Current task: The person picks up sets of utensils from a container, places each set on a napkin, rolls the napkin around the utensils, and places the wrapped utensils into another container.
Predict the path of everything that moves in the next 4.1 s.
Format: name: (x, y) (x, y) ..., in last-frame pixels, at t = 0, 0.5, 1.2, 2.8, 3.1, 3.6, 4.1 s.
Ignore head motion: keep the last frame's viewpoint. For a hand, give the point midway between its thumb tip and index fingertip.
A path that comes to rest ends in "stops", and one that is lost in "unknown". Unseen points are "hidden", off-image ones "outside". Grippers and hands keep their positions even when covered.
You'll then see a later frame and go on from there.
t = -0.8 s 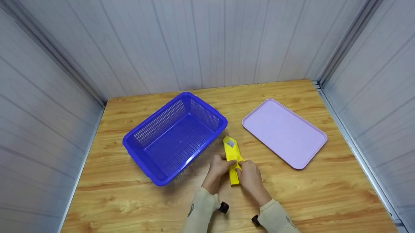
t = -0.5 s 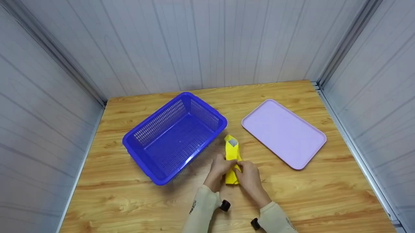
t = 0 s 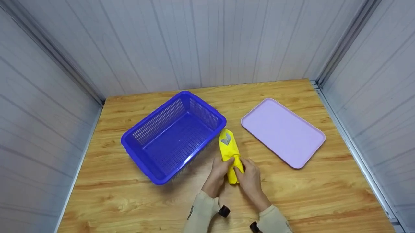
yellow napkin-wrapped utensil bundle: (231, 157) (234, 156) (224, 148) (188, 133) stops
left hand: (231, 155) (235, 154) (227, 148) (180, 134) (180, 132) (187, 136) (186, 140)
right hand: (235, 160) (240, 157) (229, 149) (192, 129) (191, 132) stops

